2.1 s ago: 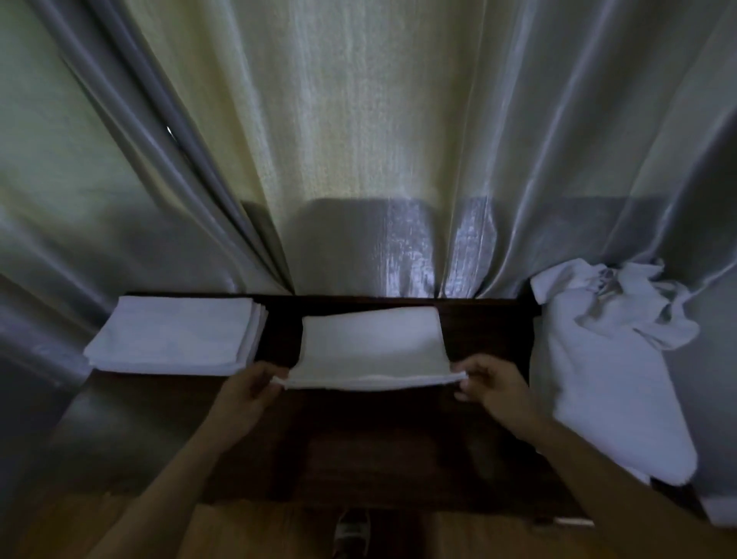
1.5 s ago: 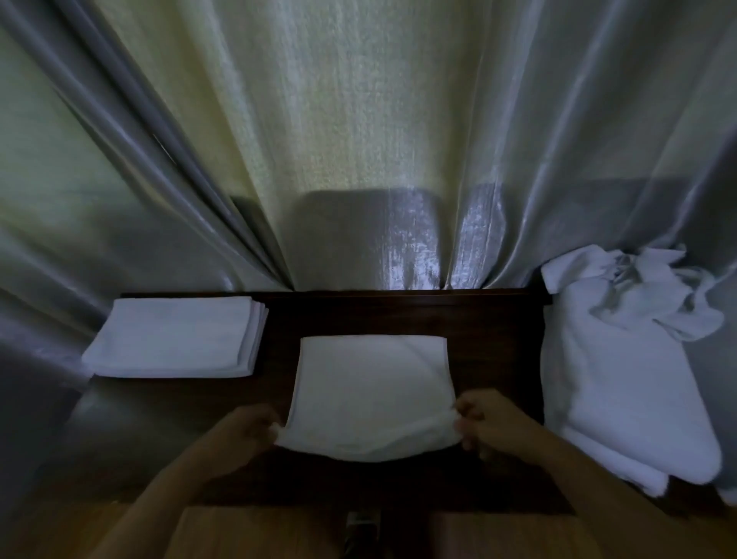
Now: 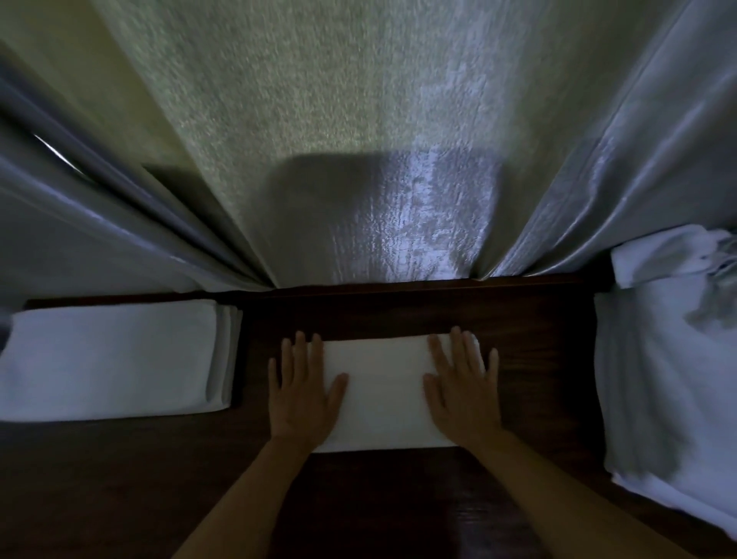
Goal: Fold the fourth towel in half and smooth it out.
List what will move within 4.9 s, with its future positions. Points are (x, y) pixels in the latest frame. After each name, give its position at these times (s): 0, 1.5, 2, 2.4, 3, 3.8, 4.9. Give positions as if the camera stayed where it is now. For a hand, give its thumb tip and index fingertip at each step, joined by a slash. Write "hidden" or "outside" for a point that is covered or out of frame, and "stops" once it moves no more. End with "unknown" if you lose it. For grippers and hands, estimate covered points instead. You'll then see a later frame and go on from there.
white hand towel: (389, 393) (394, 396) (389, 403) (400, 410) (368, 516) outside (26, 357)
left hand: (342, 373)/(312, 335) (337, 381)/(290, 361) (328, 384)/(295, 377) (315, 362)/(303, 357) (150, 425)/(174, 422) outside (110, 348)/(112, 308)
right hand: (429, 376)/(438, 338) (446, 357)/(479, 362) (451, 358)/(469, 357) (472, 343)/(471, 351) (484, 334)/(490, 353) (170, 341)/(179, 349) (97, 346)/(108, 315)

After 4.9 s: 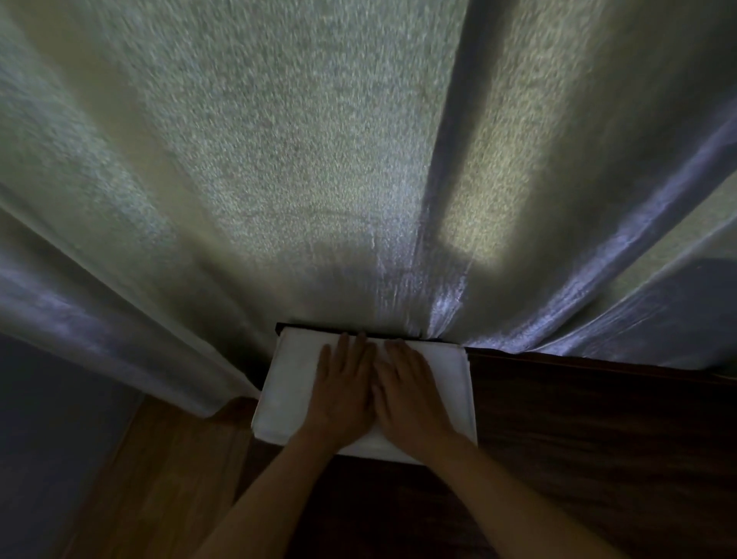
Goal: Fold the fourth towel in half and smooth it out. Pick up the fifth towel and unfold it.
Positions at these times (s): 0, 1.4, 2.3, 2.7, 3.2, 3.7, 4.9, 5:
white hand towel: (368, 394) (395, 417) stops
left hand: (379, 388)/(370, 347) (542, 368)/(517, 363) outside outside outside outside unknown
right hand: (376, 385)/(376, 355) (544, 390)/(554, 395) outside outside outside outside unknown

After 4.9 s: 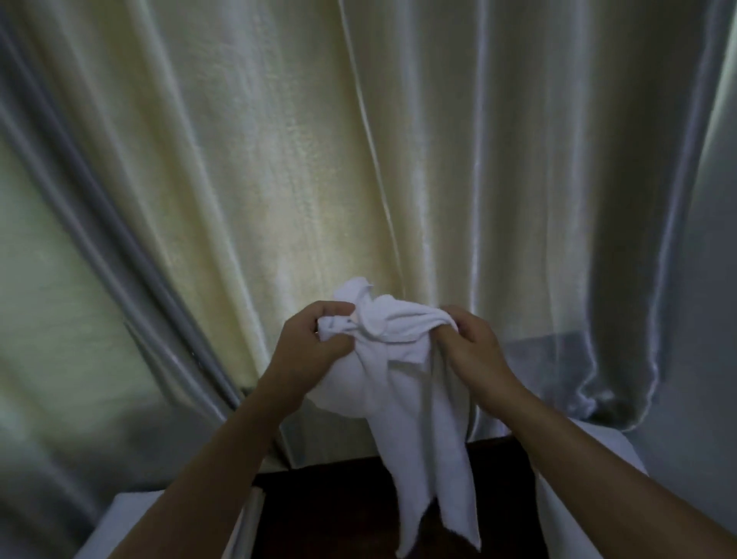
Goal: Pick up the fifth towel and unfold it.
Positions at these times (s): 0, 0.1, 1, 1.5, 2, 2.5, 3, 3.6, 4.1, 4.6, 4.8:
white hand towel: (397, 375) (372, 366) (299, 393) (288, 370) (312, 349) (306, 347) (281, 332) (291, 445) outside outside outside
left hand: (347, 342)/(352, 315) (326, 339)/(328, 305) (284, 343)/(283, 316) (262, 311)/(244, 301) (205, 318)/(199, 341) (159, 243)/(159, 249) (151, 214)/(146, 225) (119, 401)/(126, 411) outside outside outside
right hand: (435, 322)/(419, 321) (421, 325)/(409, 311) (264, 297)/(288, 323) (301, 229)/(297, 258) (334, 182)/(340, 213) (366, 179)/(365, 199) (352, 164)/(351, 179) (391, 325)/(386, 346) (429, 502)/(445, 526) (425, 556)/outside (419, 551)/outside

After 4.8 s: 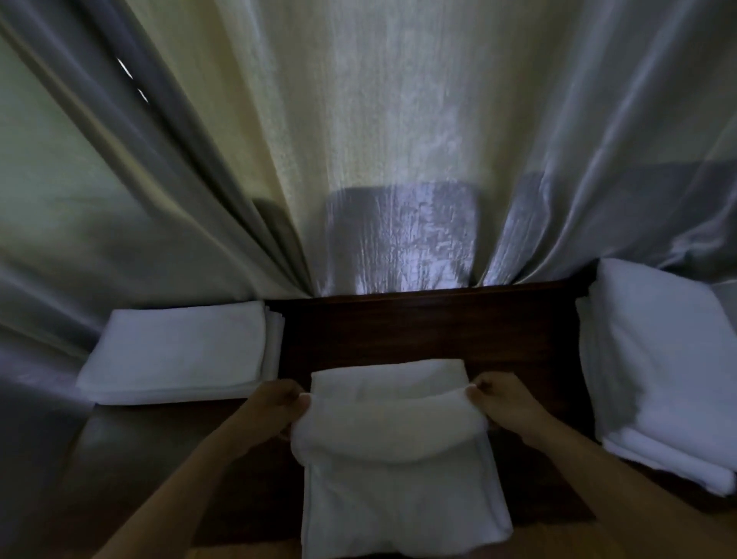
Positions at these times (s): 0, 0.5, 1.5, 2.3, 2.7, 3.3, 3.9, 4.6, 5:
white hand towel: (396, 461) (394, 451) (395, 449) (399, 380) (399, 275) (459, 232) (464, 197) (470, 129) (439, 74)
left hand: (304, 397)/(302, 407) (321, 368)/(320, 381) (315, 370)/(317, 372) (279, 330)/(283, 327) (203, 208)/(211, 202) outside outside outside outside
right hand: (472, 387)/(473, 401) (445, 358)/(443, 365) (445, 357)/(446, 356) (508, 321)/(503, 317) (609, 188)/(595, 183) outside outside outside outside

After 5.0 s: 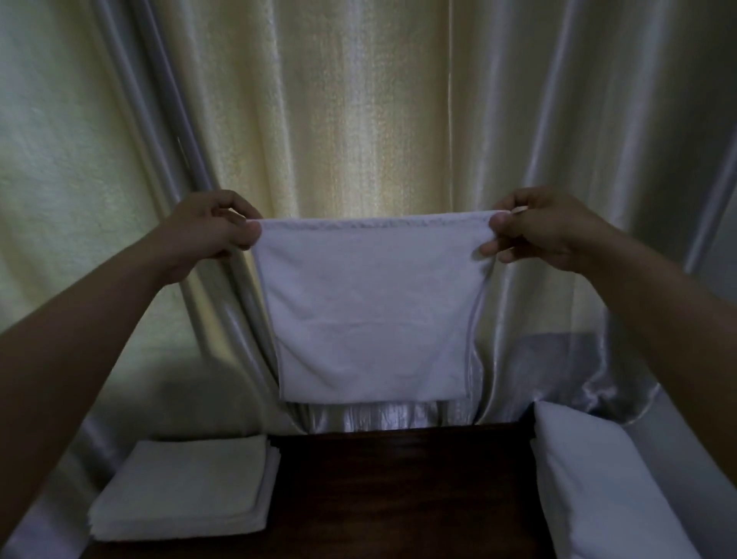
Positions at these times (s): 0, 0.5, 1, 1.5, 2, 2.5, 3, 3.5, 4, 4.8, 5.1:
white hand towel: (374, 308) (376, 303) (379, 348) (372, 328) (328, 328) (336, 326) (354, 360) (345, 362) (372, 333) stops
left hand: (257, 231)/(258, 226) (260, 208)/(267, 208) (423, 247)/(419, 222) (386, 209)/(377, 210) (319, 215)/(320, 211) (341, 212)/(328, 219) (378, 258)/(361, 267) (391, 258)/(368, 270) (264, 228)/(290, 255) (271, 265)/(265, 269) (284, 267)/(281, 272)
right hand: (492, 218)/(491, 221) (492, 224)/(488, 216) (412, 228)/(423, 212) (461, 317)/(461, 314) (420, 381)/(420, 386) (460, 315)/(455, 321) (363, 243)/(362, 243) (376, 242)/(379, 248) (472, 228)/(470, 235) (466, 257)/(468, 256) (460, 274)/(459, 271)

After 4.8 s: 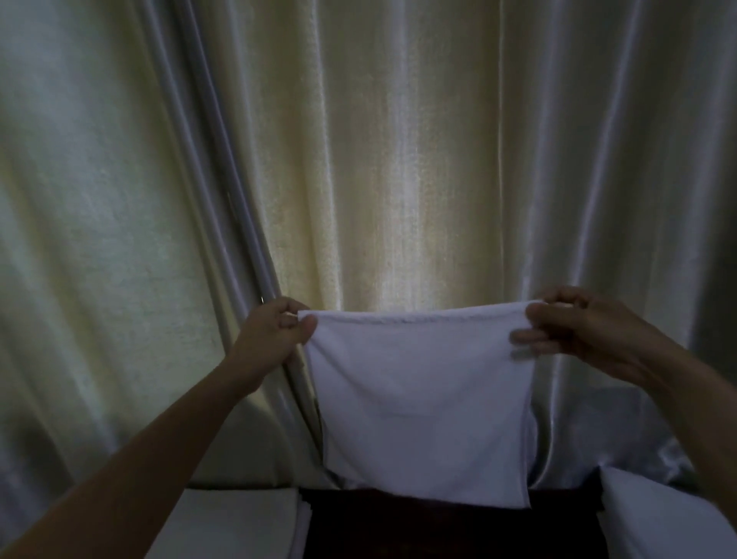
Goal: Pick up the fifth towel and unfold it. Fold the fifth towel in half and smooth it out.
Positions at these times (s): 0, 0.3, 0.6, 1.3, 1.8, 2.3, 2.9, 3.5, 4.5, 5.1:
white hand towel: (423, 403) (415, 397) (418, 374) (431, 404) (423, 519) outside outside stops
left hand: (314, 320)/(307, 324) (326, 320)/(322, 324) (333, 311)/(327, 316) (343, 329)/(337, 334) (330, 501)/(324, 504) outside outside outside outside outside
right hand: (527, 315)/(528, 313) (516, 329)/(514, 326) (524, 315)/(523, 315) (522, 329)/(521, 325) (525, 504)/(522, 504) outside outside outside outside outside

